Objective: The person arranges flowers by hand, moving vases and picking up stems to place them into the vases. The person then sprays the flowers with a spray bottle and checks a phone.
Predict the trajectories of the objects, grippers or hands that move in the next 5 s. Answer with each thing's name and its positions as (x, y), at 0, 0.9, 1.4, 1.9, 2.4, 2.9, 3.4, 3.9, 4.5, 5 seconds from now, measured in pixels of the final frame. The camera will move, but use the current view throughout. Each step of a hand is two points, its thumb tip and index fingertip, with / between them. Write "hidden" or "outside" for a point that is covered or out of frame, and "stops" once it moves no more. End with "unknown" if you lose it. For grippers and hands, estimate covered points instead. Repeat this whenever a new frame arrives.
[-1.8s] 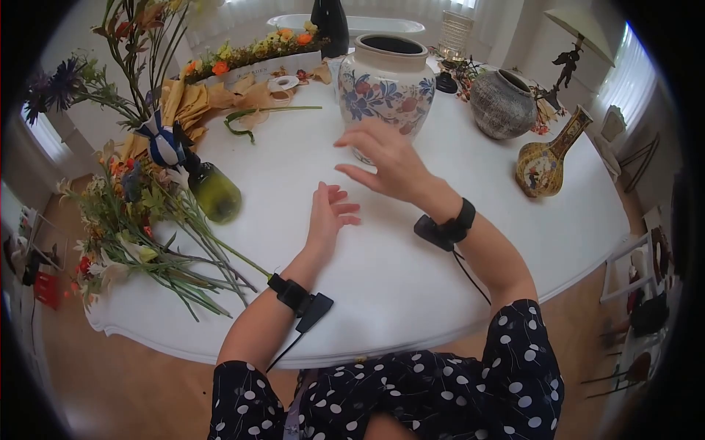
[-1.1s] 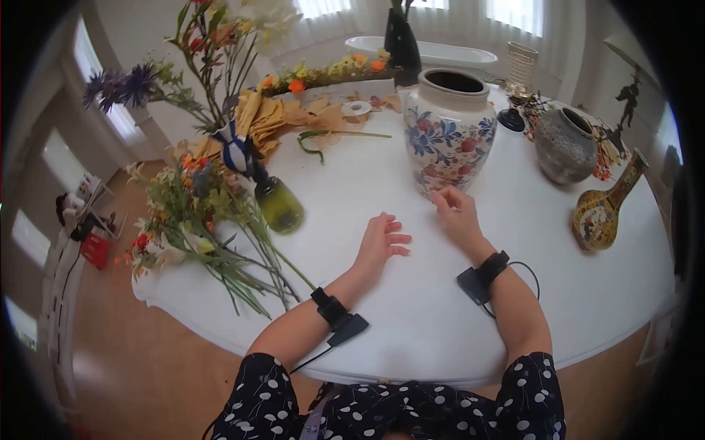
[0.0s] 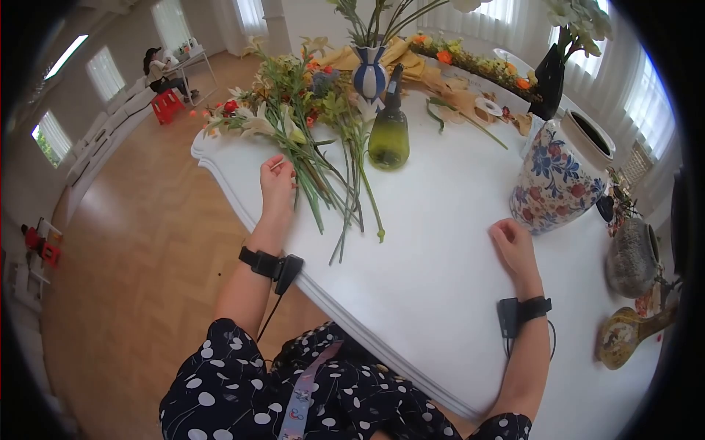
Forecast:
cream lily spray with narrow leaves: (270, 130) (266, 130) (262, 113) (263, 112) (248, 94) (230, 94) (191, 112) (132, 115) hidden hidden
left hand: (289, 162)/(282, 157) (276, 141)/(283, 146) (267, 135)/(267, 127) (265, 126)/(273, 133) (260, 112)/(263, 112) (248, 114)/(251, 104) (218, 123)/(208, 116) (177, 126)/(160, 111) unknown

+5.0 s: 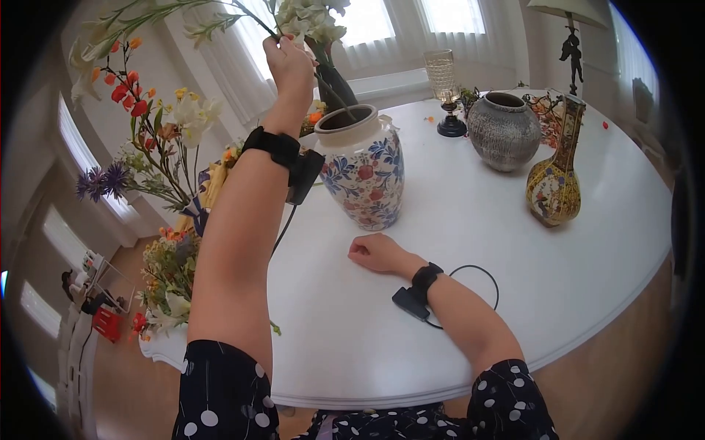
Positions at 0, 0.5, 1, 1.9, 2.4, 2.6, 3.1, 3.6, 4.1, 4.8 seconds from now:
cream lily spray with narrow leaves: (248, 15) (308, 63) (296, 114) stops
dark branch with red and orange blossoms: (154, 322) (154, 322) (154, 322) (154, 322) (154, 322) (154, 322) (149, 325) (151, 332) (114, 328) (113, 192)
left hand: (288, 38)/(295, 37) (341, 84)/(342, 83) (354, 113)/(330, 115) (263, 270)/(251, 257) (178, 334)/(176, 329) (183, 338)/(182, 333) (169, 325)/(172, 321) (157, 334)/(157, 329) (141, 329)/(137, 324) (151, 212)/(147, 191)

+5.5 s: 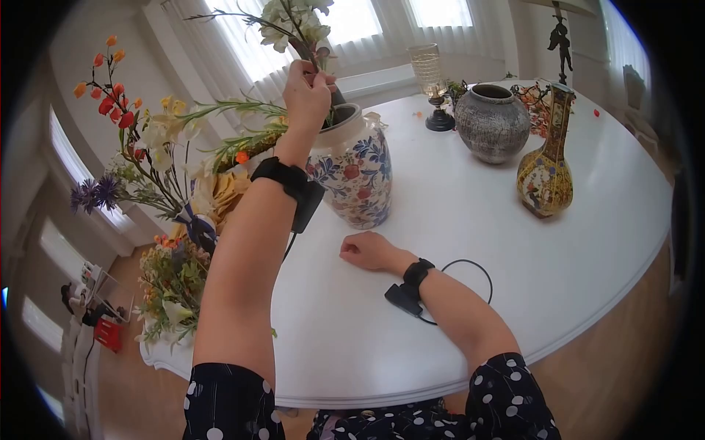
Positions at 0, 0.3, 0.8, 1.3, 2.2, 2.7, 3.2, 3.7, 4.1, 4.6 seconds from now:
dark branch with red and orange blossoms: (300, 46) (333, 76) (345, 68) (345, 68) (360, 49) (363, 55) stops
left hand: (323, 73)/(318, 69) (355, 103)/(338, 100) (357, 130)/(309, 107) (287, 265)/(277, 245) (235, 323)/(234, 305) (231, 327)/(230, 311) (217, 332)/(217, 321) (185, 315)/(183, 311) (195, 300)/(183, 300) (195, 295)/(187, 296)
right hand: (345, 256)/(347, 253) (344, 255)/(347, 253) (345, 255)/(347, 253) (342, 256)/(345, 254) (341, 101)/(347, 84) (348, 148)/(348, 134) (316, 270)/(315, 269) (319, 278)/(321, 280) stops

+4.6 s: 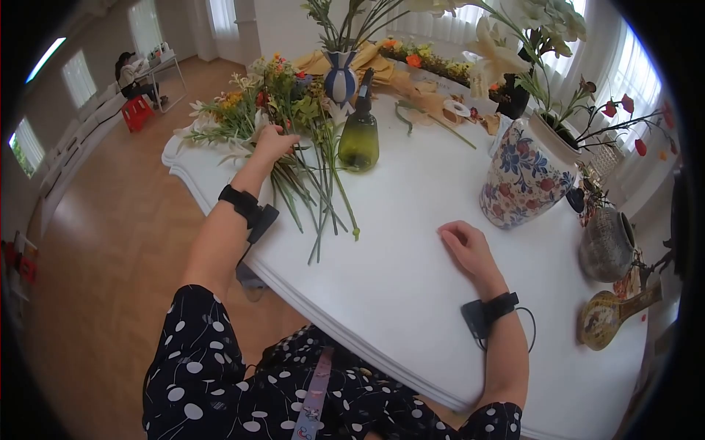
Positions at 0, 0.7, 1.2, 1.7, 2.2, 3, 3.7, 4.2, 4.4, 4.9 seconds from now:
leafy bunch of yellow and white flowers: (279, 117) (276, 72) (239, 61) outside hidden outside (584, 97) (582, 115) stops
left hand: (298, 136)/(284, 130) (289, 93)/(294, 93) (283, 113)/(287, 105) (380, 103)/(389, 82) unknown

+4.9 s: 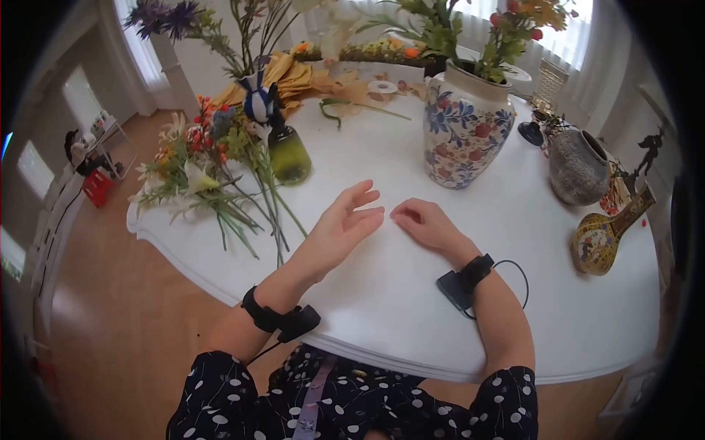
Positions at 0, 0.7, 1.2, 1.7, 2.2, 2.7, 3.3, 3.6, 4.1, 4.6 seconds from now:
blue daisy stem: (248, 152) (248, 152) (235, 157) (208, 136) (188, 131) (187, 138) (84, 209) (47, 248) (58, 234) (498, 23)
yellow daisy stem: hidden (253, 169) (246, 159) (222, 141) (206, 139) (205, 142) (91, 183) (69, 174) (212, 81) (495, 46)
thick green stem with pale flower: (272, 192) (272, 192) (272, 192) (272, 192) (272, 192) (270, 176) (284, 152) (268, 163) (292, 189) (292, 189)
left hand: (378, 216)/(369, 184) (280, 210)/(262, 194) (251, 193)/(252, 185) (227, 181)/(232, 167) (215, 187)/(220, 172) (215, 200)/(221, 187) (127, 225)/(133, 212) (117, 240)/(119, 225) (242, 257)/(241, 232) (427, 211)/(444, 210)
right hand: (399, 218)/(398, 215) (396, 218)/(395, 216) (396, 218)/(395, 216) (396, 218)/(395, 216) (396, 218)/(395, 216) (306, 220)/(314, 202) (333, 188)/(327, 184) (325, 204)/(321, 201) (321, 195)/(312, 188) (488, 150)/(467, 165)

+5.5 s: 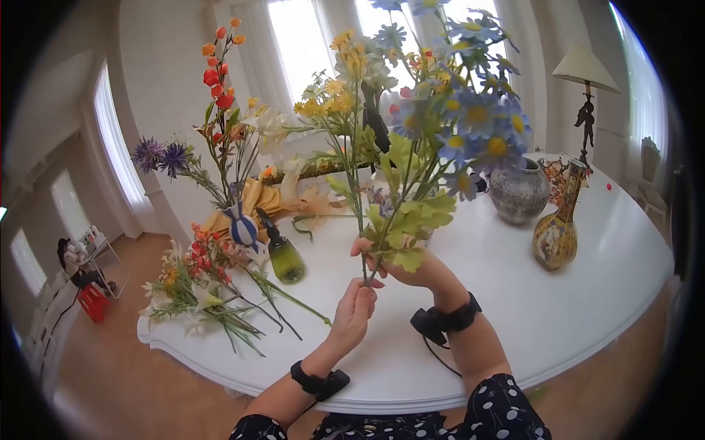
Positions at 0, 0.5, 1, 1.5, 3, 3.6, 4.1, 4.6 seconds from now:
blue daisy stem: (410, 198) (431, 195) (427, 181) (534, 175) (432, 126) (441, 127) stops
yellow daisy stem: (352, 170) (337, 175) (305, 185) (272, 198) hidden (325, 182) (417, 217) (509, 200)
left hand: (364, 286)/(379, 286) (376, 286)/(381, 294) (366, 283)/(371, 291) (345, 286)/(357, 290) unknown
right hand: (370, 258)/(359, 254) (364, 241)/(358, 248) (382, 260)/(371, 261) (494, 203)/(480, 208) (426, 156)/(428, 156) (409, 236)/(413, 240) (393, 278)/(392, 278) (487, 232)/(482, 237)

